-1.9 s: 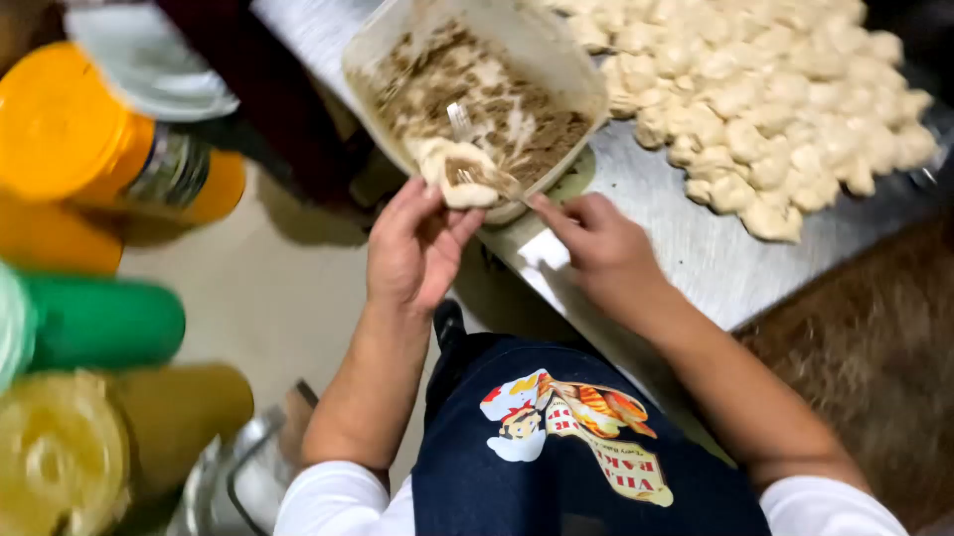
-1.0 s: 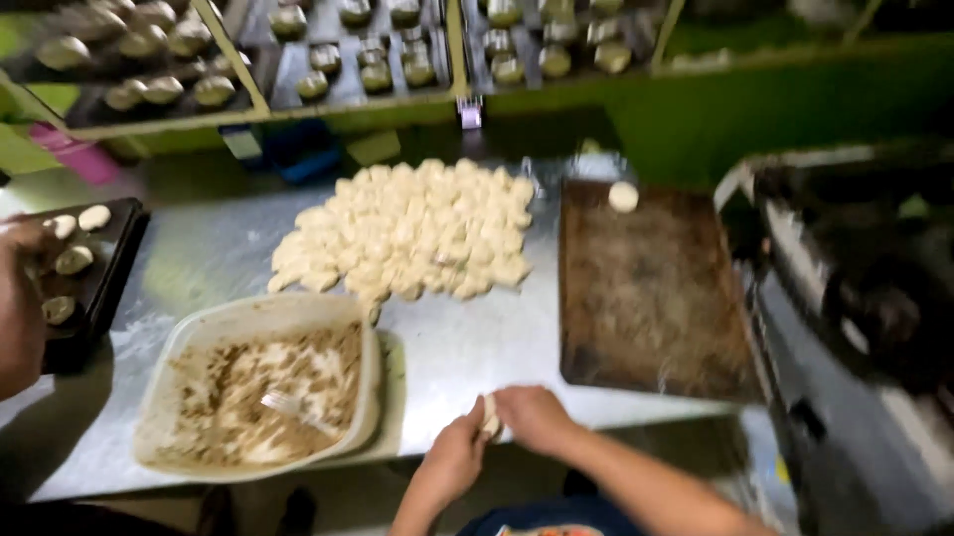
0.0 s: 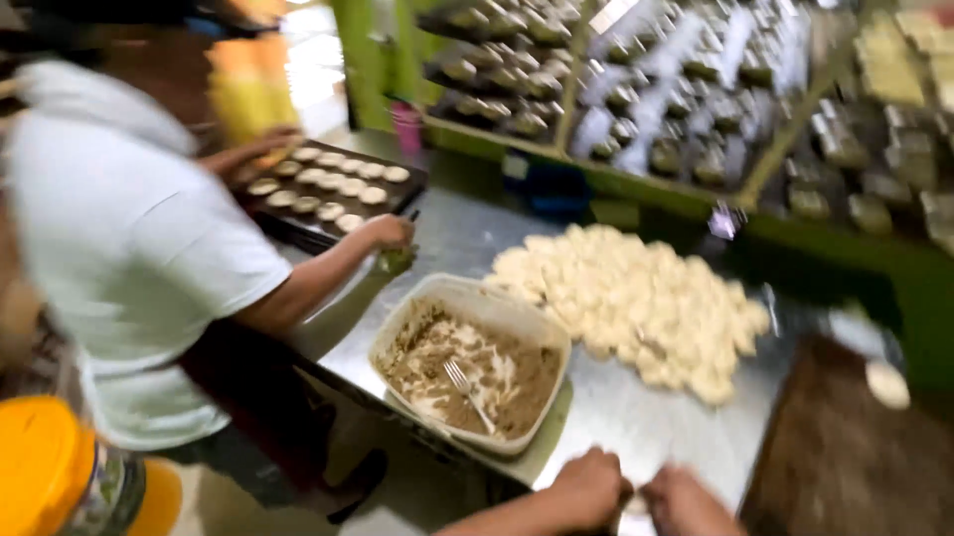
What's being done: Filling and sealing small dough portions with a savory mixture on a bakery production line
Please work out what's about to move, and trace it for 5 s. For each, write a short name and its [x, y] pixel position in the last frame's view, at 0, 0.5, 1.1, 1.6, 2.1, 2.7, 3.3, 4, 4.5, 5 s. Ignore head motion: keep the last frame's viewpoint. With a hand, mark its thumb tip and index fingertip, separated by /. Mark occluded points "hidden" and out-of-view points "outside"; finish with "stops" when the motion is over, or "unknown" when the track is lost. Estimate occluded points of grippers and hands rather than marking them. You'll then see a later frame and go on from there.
metal fork: [672, 365] [672, 365] [672, 365] [672, 365] [667, 343] [660, 315] [610, 352] [542, 404] [626, 384] [696, 367]
small pale dough portion: [635, 514] [620, 509] outside [943, 418] [919, 406] stops
small pale dough portion: hidden hidden hidden [712, 403] [595, 467] [603, 477] [505, 459] [517, 402] [664, 439] [671, 482]
left hand: [626, 495]/[623, 491] [663, 428]/[672, 402] [675, 284]/[676, 284] [617, 422]/[622, 404] outside/[615, 476] [608, 471]/[601, 457] [497, 471]/[507, 454] [494, 399]/[510, 385] [562, 425]/[581, 413] [639, 497]/[638, 463]
right hand: [649, 498]/[637, 477] [633, 517]/[637, 497] [950, 432]/outside [890, 386]/[908, 382] [672, 377]/[669, 360] [686, 349]/[675, 337] [524, 373]/[543, 381] [592, 451]/[568, 420] [705, 409]/[703, 374] [652, 488]/[654, 467]

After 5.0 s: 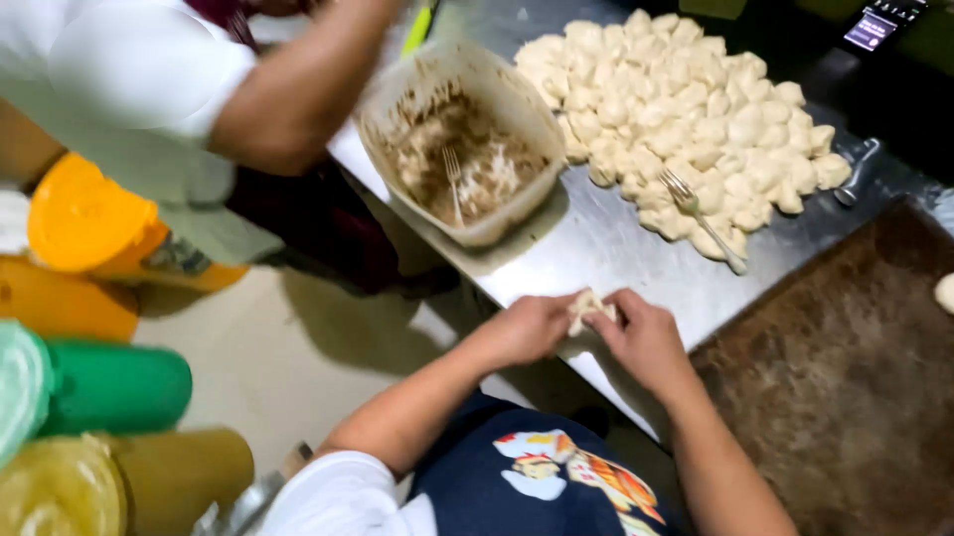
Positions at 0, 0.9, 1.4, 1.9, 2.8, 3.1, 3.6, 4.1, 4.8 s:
metal fork: [702, 220] [702, 220] [702, 220] [695, 213] [683, 200] [668, 199] [588, 177] [490, 150] [580, 193]
small pale dough portion: [590, 311] [588, 303] outside outside hidden hidden outside stops
small pale dough portion: hidden hidden hidden hidden [520, 267] [527, 271] [524, 286] [502, 251] [444, 167]
left hand: [569, 322]/[586, 295] [592, 291]/[592, 289] [696, 150]/[702, 137] [689, 127]/[692, 122] [521, 345]/[534, 280] [527, 340]/[546, 289] [520, 295]/[518, 273] [488, 249]/[499, 243] [423, 168]/[443, 155]
right hand: [592, 320]/[604, 303] [583, 304]/[598, 299] outside outside [702, 226]/[715, 228] [682, 215]/[682, 221] [526, 140]/[542, 157] [513, 136]/[533, 142] [595, 232]/[584, 208]

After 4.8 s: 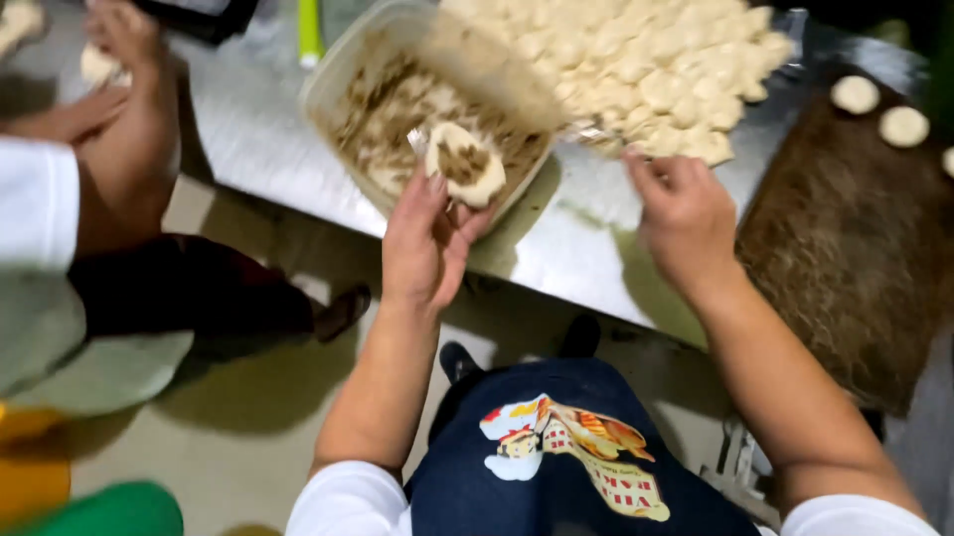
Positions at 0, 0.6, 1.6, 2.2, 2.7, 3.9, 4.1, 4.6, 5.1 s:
metal fork: [614, 141] [650, 176] [650, 176] [650, 176] [635, 160] [476, 152] [562, 140] [629, 199] [647, 179]
small pale dough portion: [464, 164] [613, 227] [602, 262] [939, 187] [895, 142] stops
small pale dough portion: hidden hidden hidden hidden hidden [504, 290] [543, 231] [572, 189] [607, 263]
left hand: [439, 173]/[449, 149] [647, 238]/[637, 204] [608, 261]/[608, 249] [578, 117]/[571, 87] [596, 229]/[594, 228] [500, 278]/[509, 272] [532, 231]/[537, 219] [553, 180]/[559, 175] [599, 272]/[612, 245]
right hand: [640, 177]/[622, 156] [666, 274]/[660, 196] [616, 266]/[622, 252] outside [655, 170]/[659, 170] [476, 154]/[498, 149] [594, 147]/[576, 140] [677, 215]/[660, 197] [601, 261]/[609, 240]

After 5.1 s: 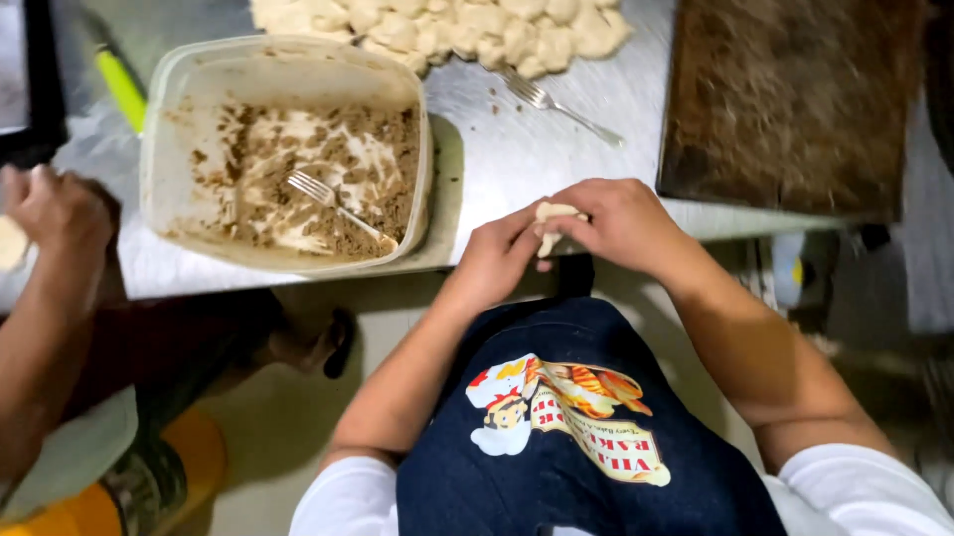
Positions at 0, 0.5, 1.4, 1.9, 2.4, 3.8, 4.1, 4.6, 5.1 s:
metal fork: [559, 107] [559, 107] [559, 107] [559, 107] [559, 107] hidden [381, 108] [475, 142] [535, 100]
small pale dough portion: [555, 223] [565, 217] outside outside stops
small pale dough portion: hidden hidden hidden [495, 181] [479, 185] [411, 236] [442, 211] [443, 146] [501, 184]
left hand: [551, 235]/[553, 200] [555, 242]/[551, 196] [407, 110]/[402, 94] [547, 213]/[504, 178] [553, 212]/[494, 181] [401, 242]/[406, 243] [411, 207]/[425, 198] [412, 158]/[415, 147] [474, 181]/[488, 157]
right hand: [547, 225]/[547, 199] [572, 215]/[585, 199] outside outside unknown

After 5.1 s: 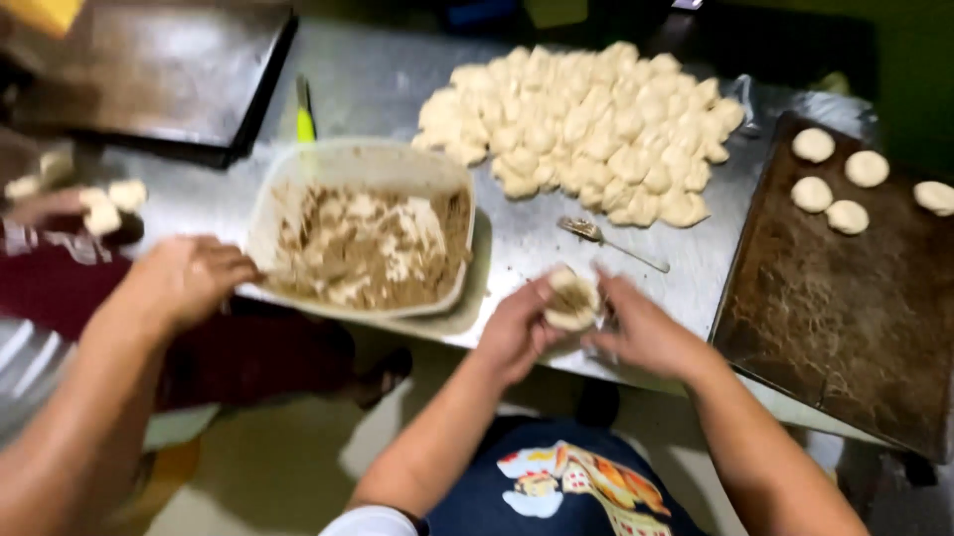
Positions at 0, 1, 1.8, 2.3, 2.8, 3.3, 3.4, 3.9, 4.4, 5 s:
metal fork: [611, 244] [611, 244] [611, 244] [611, 244] [611, 244] [590, 222] [590, 221] hidden hidden [453, 234]
small pale dough portion: [569, 299] [606, 327] [612, 351] outside hidden hidden hidden hidden hidden hidden
small pale dough portion: hidden hidden hidden [545, 291] [550, 307] [558, 313] [550, 335] [390, 375] [455, 319] [429, 256]
left hand: [549, 290]/[564, 275] [597, 339]/[589, 317] [530, 207]/[521, 178] [552, 276]/[555, 263] [603, 365]/[574, 311] [539, 313]/[553, 308] [523, 341]/[540, 317] [385, 380]/[395, 364] [445, 328]/[452, 334] [410, 270]/[415, 249]
right hand: [591, 333]/[596, 291] [607, 332]/[606, 311] [614, 360]/[620, 338] [927, 253]/[925, 238] unknown

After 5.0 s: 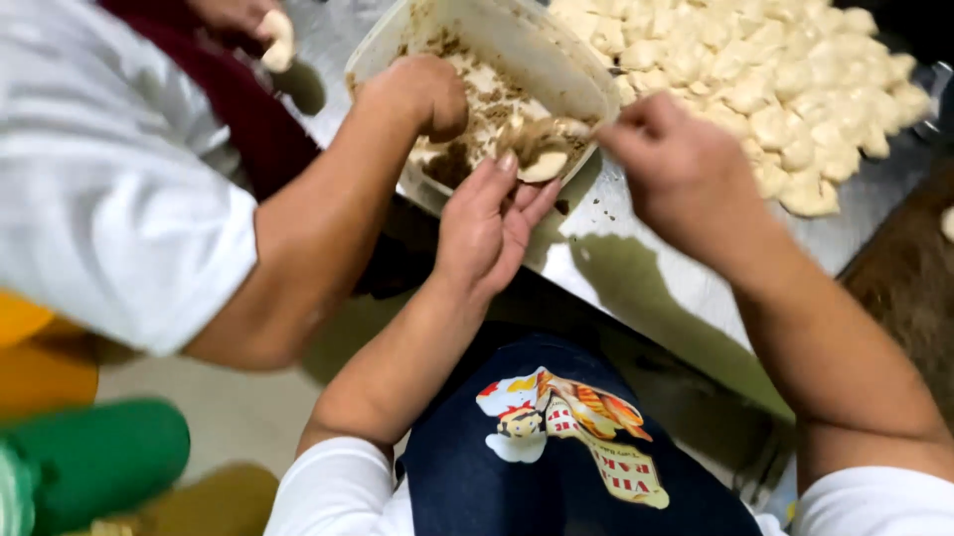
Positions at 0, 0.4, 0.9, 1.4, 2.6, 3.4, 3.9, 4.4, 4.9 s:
metal fork: [578, 132] [579, 119] [643, 140] [677, 166] stops
small pale dough portion: [535, 153] [502, 157] [464, 160] [582, 207] [644, 285] [646, 315] [787, 304] [951, 291] [951, 291]
left hand: [512, 162]/[521, 142] [483, 170]/[487, 145] [460, 175]/[449, 153] [587, 213]/[567, 183] [657, 308]/[651, 278] [677, 175]/[678, 151] [670, 29]/[668, 30] [641, 33]/[649, 24] outside
right hand: [634, 145]/[603, 127] [618, 128]/[597, 125] [671, 178]/[652, 146] [624, 264]/[621, 154] [669, 293]/[671, 287] [645, 321]/[667, 292] outside outside outside

